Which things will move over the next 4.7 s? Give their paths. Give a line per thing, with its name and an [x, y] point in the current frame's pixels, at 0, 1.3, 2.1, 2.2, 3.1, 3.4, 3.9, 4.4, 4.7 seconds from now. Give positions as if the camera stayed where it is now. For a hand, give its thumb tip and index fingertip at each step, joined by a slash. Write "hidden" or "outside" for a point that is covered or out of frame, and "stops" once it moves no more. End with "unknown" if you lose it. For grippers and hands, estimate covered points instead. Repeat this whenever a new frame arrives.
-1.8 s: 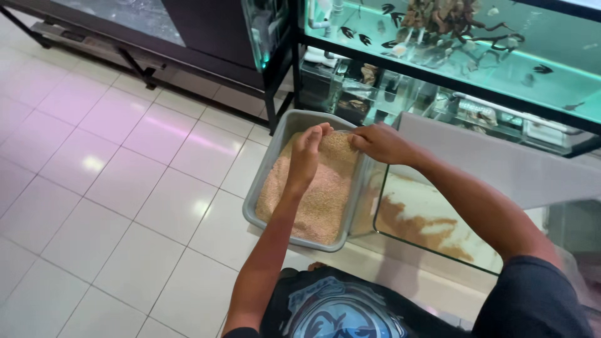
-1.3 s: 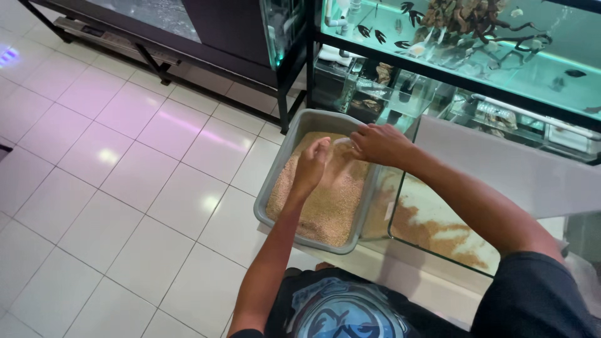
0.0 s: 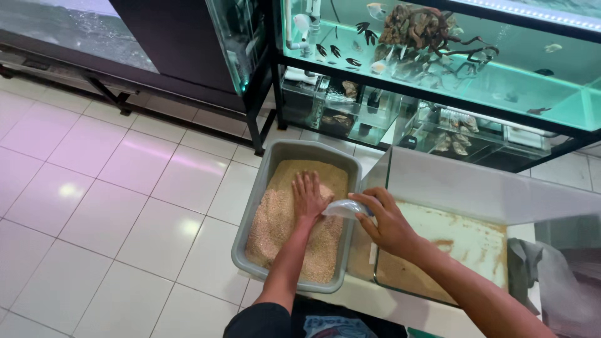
left hand: [334, 196]/[314, 170] [327, 221]/[307, 197] [310, 185]/[295, 161] [312, 190]/[300, 167] [338, 193]/[333, 167] [337, 195]/[334, 169] [321, 199]/[327, 175] [324, 201]/[331, 178] [327, 195]/[322, 199]
right hand: [357, 214]/[350, 196] [357, 211]/[351, 193] [355, 213]/[349, 194] [355, 211]/[349, 192] [351, 207]/[346, 190] [349, 206]/[345, 189] [349, 211]/[340, 191] stops

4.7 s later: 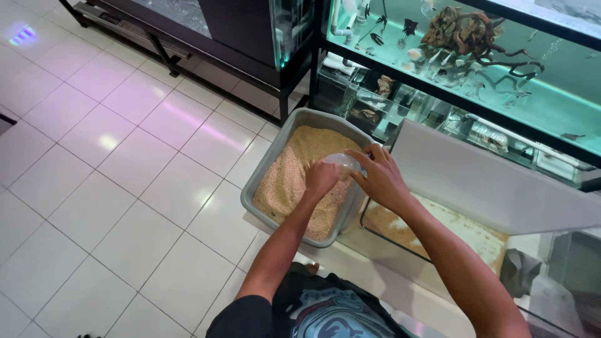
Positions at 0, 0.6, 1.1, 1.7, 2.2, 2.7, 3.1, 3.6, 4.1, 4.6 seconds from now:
clear plastic scoop with blue handle: [343, 162] [387, 154] [422, 184] [365, 215] [385, 234] [420, 191] [409, 161] [343, 137] [323, 152] [331, 125]
left hand: [337, 166]/[332, 171] [377, 145]/[378, 140] [427, 178]/[425, 174] [421, 174]/[418, 173] [420, 169]/[415, 170] [415, 150]/[418, 164] [385, 141]/[404, 144] [311, 123]/[323, 120] [296, 149]/[300, 149] [315, 128]/[308, 126]
right hand: [348, 173]/[346, 152] [397, 168]/[400, 144] [430, 196]/[432, 181] [371, 222]/[370, 210] [388, 232]/[392, 238] [434, 185]/[432, 199] [421, 156]/[423, 172] [356, 129]/[365, 142] [328, 153]/[341, 152] [338, 140]/[340, 120]

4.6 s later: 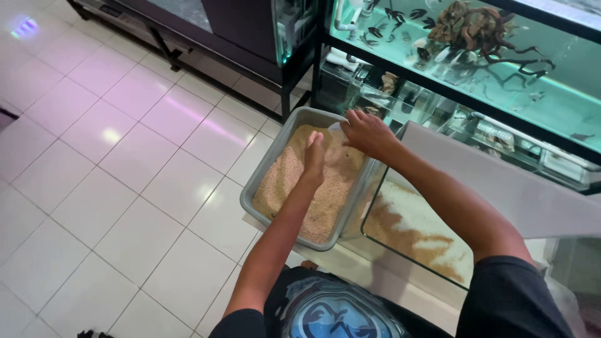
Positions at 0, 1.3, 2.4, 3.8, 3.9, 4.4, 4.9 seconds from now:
clear plastic scoop with blue handle: [338, 131] [466, 237] [400, 246] [418, 138] [398, 136] [332, 148] [315, 146]
left hand: [322, 133]/[314, 130] [492, 236]/[472, 229] [449, 210]/[432, 204] [383, 117]/[406, 117] [363, 115]/[384, 114] [304, 130]/[317, 130] [294, 143]/[301, 144]
right hand: [345, 146]/[347, 126] [469, 254]/[477, 235] [407, 255]/[411, 260] [433, 131]/[431, 149] [412, 127]/[413, 145] [337, 142]/[349, 153] [320, 147]/[333, 146]

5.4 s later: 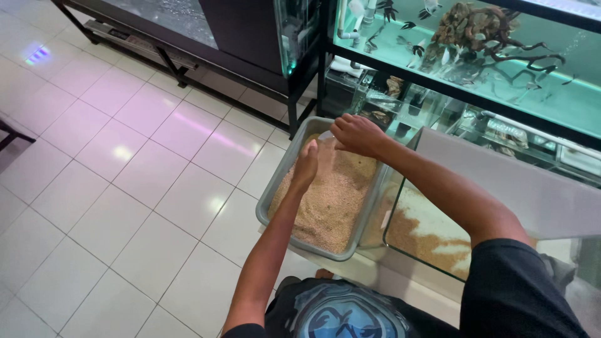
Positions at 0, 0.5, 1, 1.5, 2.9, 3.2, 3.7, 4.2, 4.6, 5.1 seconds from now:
clear plastic scoop with blue handle: [328, 137] [365, 141] [455, 178] [464, 217] [429, 246] [461, 223] [470, 180] [374, 152] [332, 177] [324, 200]
left hand: [318, 141]/[318, 137] [343, 144]/[350, 130] [449, 169]/[453, 162] [486, 206]/[478, 201] [466, 185]/[453, 183] [480, 172]/[459, 184] [447, 144]/[471, 158] [350, 123]/[365, 127] [313, 157]/[321, 160] [304, 181]/[308, 184]
right hand: [339, 150]/[339, 132] [370, 148]/[376, 132] [467, 179]/[470, 171] [470, 218]/[472, 204] [448, 242]/[450, 247] [477, 219]/[476, 226] [486, 175]/[482, 186] [389, 143]/[386, 153] [337, 174]/[346, 175] [332, 194]/[335, 189]

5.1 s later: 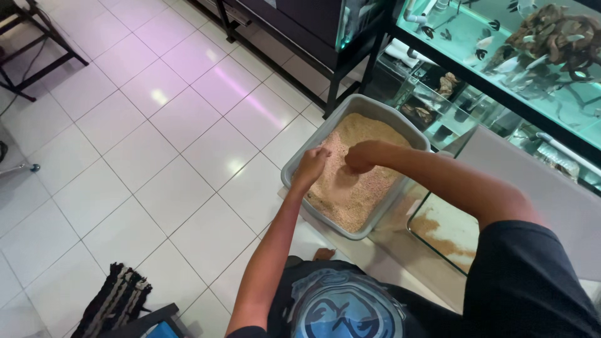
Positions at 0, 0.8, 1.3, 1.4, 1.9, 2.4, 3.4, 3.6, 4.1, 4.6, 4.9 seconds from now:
clear plastic scoop with blue handle: [346, 175] [352, 161] [358, 150] [379, 147] [510, 204] [482, 240] [426, 256] [447, 255] [505, 230] [510, 186] [461, 154]
left hand: [332, 149]/[334, 154] [302, 153]/[306, 160] [351, 133]/[361, 134] [374, 128]/[386, 132] [517, 185]/[517, 184] [499, 223]/[490, 217] [484, 206]/[469, 203] [498, 213]/[470, 207] [533, 187]/[506, 218] [514, 139]/[490, 171] [444, 103]/[443, 146]
right hand: [354, 171]/[359, 168] [318, 178]/[315, 165] [362, 152]/[370, 155] [385, 150]/[391, 154] [529, 192]/[518, 208] [488, 255]/[495, 244] [431, 259]/[427, 263] [457, 256]/[454, 262] [526, 233]/[523, 240] [528, 183]/[533, 194] [480, 147]/[482, 162]

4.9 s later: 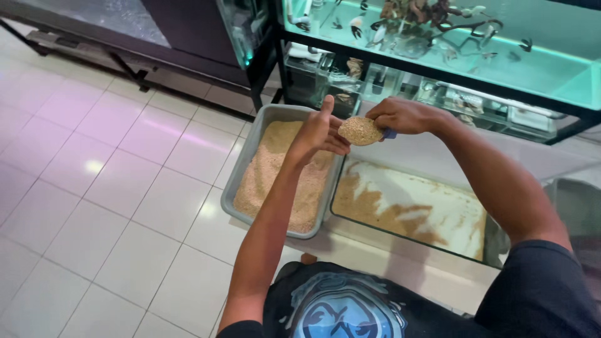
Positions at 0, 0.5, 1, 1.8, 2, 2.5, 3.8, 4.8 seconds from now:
clear plastic scoop with blue handle: [362, 131] [295, 151] [296, 179] [316, 121] [319, 113] [388, 138] [357, 224] [413, 151]
left hand: [327, 93]/[347, 128] [262, 133]/[275, 150] [270, 156]/[277, 170] [298, 122]/[293, 119] [298, 111]/[295, 104] [384, 111]/[388, 111] [398, 153]/[396, 155] [392, 116]/[409, 135]
right hand: [373, 119]/[381, 131] [305, 144]/[310, 148] [296, 176]/[306, 171] [323, 134]/[327, 115] [322, 115]/[332, 109] [393, 133]/[394, 134] [365, 221]/[366, 224] [428, 145]/[422, 157]

